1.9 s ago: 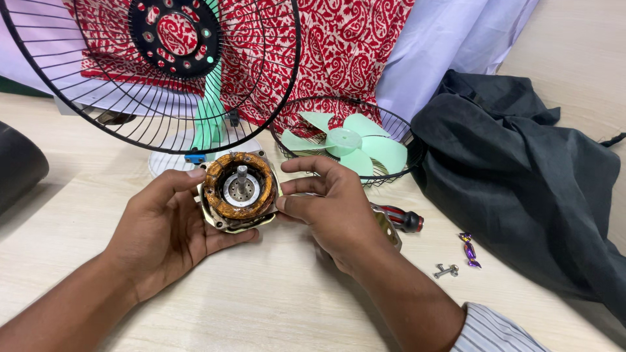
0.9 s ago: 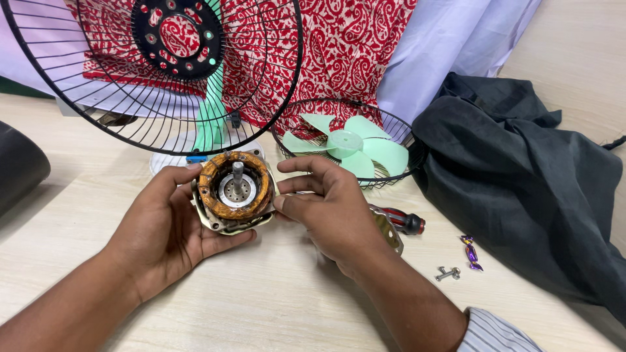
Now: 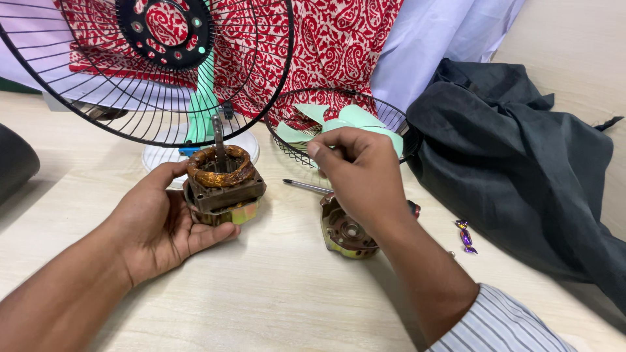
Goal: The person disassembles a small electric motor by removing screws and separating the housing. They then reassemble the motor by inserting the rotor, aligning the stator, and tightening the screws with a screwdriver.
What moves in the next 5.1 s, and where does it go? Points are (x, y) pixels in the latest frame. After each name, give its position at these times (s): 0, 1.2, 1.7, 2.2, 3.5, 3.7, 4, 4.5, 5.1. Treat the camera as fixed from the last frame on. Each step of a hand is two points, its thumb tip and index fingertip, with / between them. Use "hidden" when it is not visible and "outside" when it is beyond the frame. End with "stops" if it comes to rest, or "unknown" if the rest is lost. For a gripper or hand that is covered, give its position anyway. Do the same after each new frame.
electric motor body with copper windings and shaft: (224, 186) (233, 197) (234, 199) (239, 196) (237, 194) (233, 195) (224, 205) (222, 208) (218, 195)
brass-colored motor end cover: (347, 230) (347, 230) (347, 230) (355, 217) (348, 168) (298, 117) (255, 167) (250, 183) (258, 183)
left hand: (184, 168)/(223, 199) (194, 177)/(204, 213) (195, 178)/(219, 210) (196, 180)/(219, 207) (200, 176)/(223, 201) (195, 181)/(217, 205) (199, 180)/(222, 212) (205, 181)/(214, 204) (234, 188)/(225, 199)
right hand: (312, 147)/(310, 150) (276, 206)/(269, 175) (392, 189)/(405, 197) (387, 201)/(388, 210) (383, 144)/(342, 138) (284, 151)/(342, 76) (234, 203)/(289, 134) (227, 218)/(278, 146) (227, 221)/(273, 153)

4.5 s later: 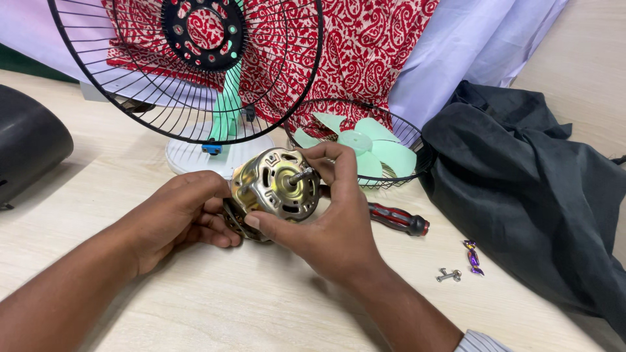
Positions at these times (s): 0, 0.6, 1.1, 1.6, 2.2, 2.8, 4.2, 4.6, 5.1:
electric motor body with copper windings and shaft: (245, 207) (245, 194) (246, 186) (260, 190) (276, 191) (277, 200) (259, 186) (89, 143) (93, 144)
brass-colored motor end cover: (280, 186) (283, 186) (283, 184) (268, 181) (271, 228) (275, 235) (263, 227) (101, 152) (103, 153)
long steel bolt: hidden (153, 202) (153, 202) (153, 202) (153, 202) (153, 202) (153, 202) (146, 209) (221, 178)
left hand: (232, 179)/(237, 203) (260, 190)/(247, 199) (265, 182)/(250, 196) (238, 182)/(262, 185) (256, 249)/(264, 164) (268, 252)/(267, 182) (264, 233)/(262, 177) (77, 147)/(85, 123) (83, 149)/(90, 128)
right hand: (254, 217)/(307, 153) (253, 220)/(301, 160) (246, 220)/(304, 151) (323, 168)/(290, 184) (277, 249)/(299, 169) (286, 249)/(295, 178) (322, 188)/(298, 170) (147, 219)/(147, 195) (143, 213)/(131, 202)

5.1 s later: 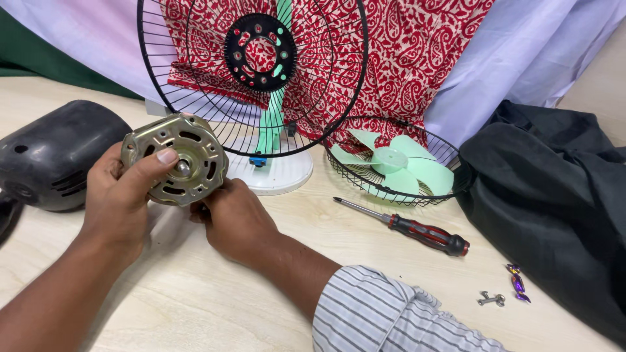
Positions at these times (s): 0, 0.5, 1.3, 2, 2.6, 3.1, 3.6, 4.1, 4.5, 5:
electric motor body with copper windings and shaft: (172, 154) (253, 166) (320, 193) (332, 205) (330, 211) (334, 209) (335, 226) (262, 223) (254, 237) (319, 209)
brass-colored motor end cover: (178, 162) (256, 172) (332, 221) (339, 237) (326, 246) (326, 249) (330, 251) (245, 278) (234, 290) (298, 251)
long steel bolt: (269, 188) (331, 165) (364, 191) (365, 216) (360, 219) (365, 214) (330, 217) (290, 221) (277, 233) (340, 212)
left hand: (167, 158)/(170, 141) (248, 166)/(254, 154) (337, 224)/(304, 182) (340, 257)/(319, 188) (320, 255)/(323, 196) (349, 226)/(349, 209) (364, 230)/(355, 211) (273, 246)/(280, 223) (262, 259)/(266, 240) (324, 229)/(321, 210)
right hand: (201, 215)/(192, 205) (341, 160)/(336, 156) (374, 201)/(371, 191) (367, 218)/(365, 199) (361, 227)/(357, 205) (362, 228)/(390, 203) (376, 224)/(398, 213) (265, 200)/(263, 198) (244, 219)/(244, 209) (358, 198)/(352, 203)

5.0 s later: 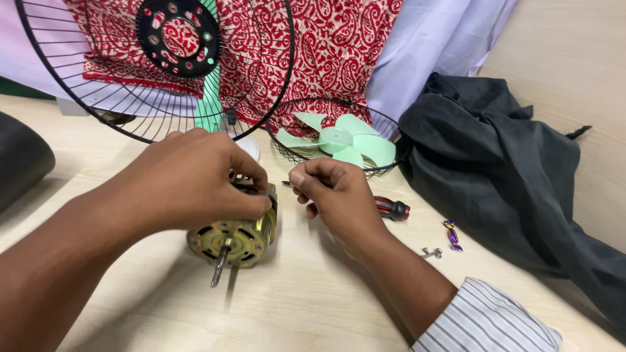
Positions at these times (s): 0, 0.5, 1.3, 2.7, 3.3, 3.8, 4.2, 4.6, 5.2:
electric motor body with copper windings and shaft: (249, 191) (266, 176) (271, 177) (273, 176) (273, 175) (271, 173) (267, 172) (258, 172) (279, 161)
brass-colored motor end cover: (232, 240) (251, 221) (255, 224) (255, 223) (256, 224) (254, 225) (252, 223) (241, 216) (306, 176)
long steel bolt: (272, 191) (288, 182) (293, 181) (295, 185) (294, 184) (293, 183) (292, 181) (272, 171) (274, 148)
small steel nut: hidden (292, 173) (295, 175) (298, 176) (297, 175) (299, 175) (296, 172) (289, 161) (277, 143)
left hand: (256, 212)/(253, 192) (275, 197)/(276, 174) (292, 199)/(280, 171) (282, 198)/(279, 176) (287, 198)/(279, 173) (283, 202)/(279, 174) (293, 198)/(277, 179) (272, 177)/(263, 170) (284, 153)/(273, 148)
right hand: (293, 175)/(289, 181) (294, 176)/(289, 179) (303, 173)/(287, 180) (318, 195)/(292, 177) (316, 198)/(292, 176) (312, 197)/(296, 174) (300, 191)/(290, 217) (267, 207)/(271, 216) (280, 194)/(311, 154)

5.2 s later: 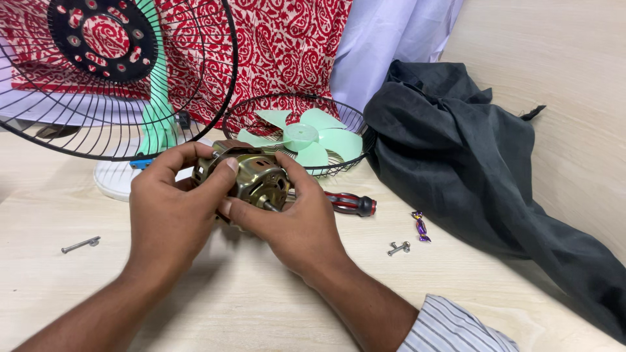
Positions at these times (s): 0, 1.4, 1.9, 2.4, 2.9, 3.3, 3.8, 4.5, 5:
electric motor body with copper windings and shaft: (227, 171) (234, 185) (233, 189) (241, 188) (245, 185) (244, 184) (240, 179) stops
brass-colored motor end cover: (258, 184) (257, 194) (258, 189) (271, 186) (274, 180) (274, 180) (270, 177) (267, 184) (267, 189)
red and black screwdriver: (346, 203) (346, 203) (346, 203) (346, 203) (346, 203) (346, 203) (346, 203) (346, 203) (321, 201)
long steel bolt: (220, 157) (230, 189) (238, 193) (239, 190) (243, 187) (244, 188) (242, 185) (237, 185) (235, 186)
small steel nut: (215, 154) (224, 188) hidden hidden hidden hidden hidden hidden hidden
left hand: (231, 163)/(221, 157) (239, 193)/(220, 192) (228, 193)/(225, 196) (217, 191)/(222, 195) (223, 193)/(224, 189) (226, 189)/(225, 186) (258, 210)/(228, 188) (277, 197)/(223, 186) (273, 203)/(221, 186)
right hand: (227, 207)/(264, 160) (254, 195)/(252, 182) (256, 194)/(260, 184) (258, 197)/(261, 188) (261, 191)/(265, 180) (262, 196)/(264, 186) (276, 201)/(263, 188) (337, 181)/(320, 153) (330, 213)/(330, 194)

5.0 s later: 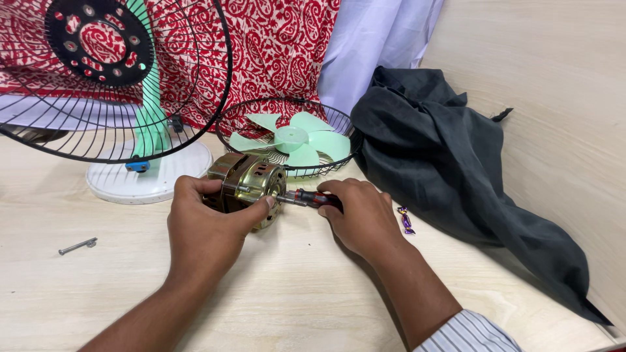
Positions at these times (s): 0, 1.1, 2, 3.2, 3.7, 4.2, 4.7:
red and black screwdriver: (313, 199) (347, 221) (357, 233) (343, 222) (344, 225) (349, 218) (348, 221)
left hand: (268, 203)/(218, 188) (268, 206)/(221, 188) (280, 207)/(228, 189) (267, 202)/(227, 184) (265, 204)/(237, 188) stops
right hand: (322, 211)/(321, 193) (364, 243)/(367, 218) (360, 253)/(381, 228) (355, 243)/(371, 216) (360, 246)/(376, 226) (372, 237)/(387, 217) (370, 246)/(386, 226)

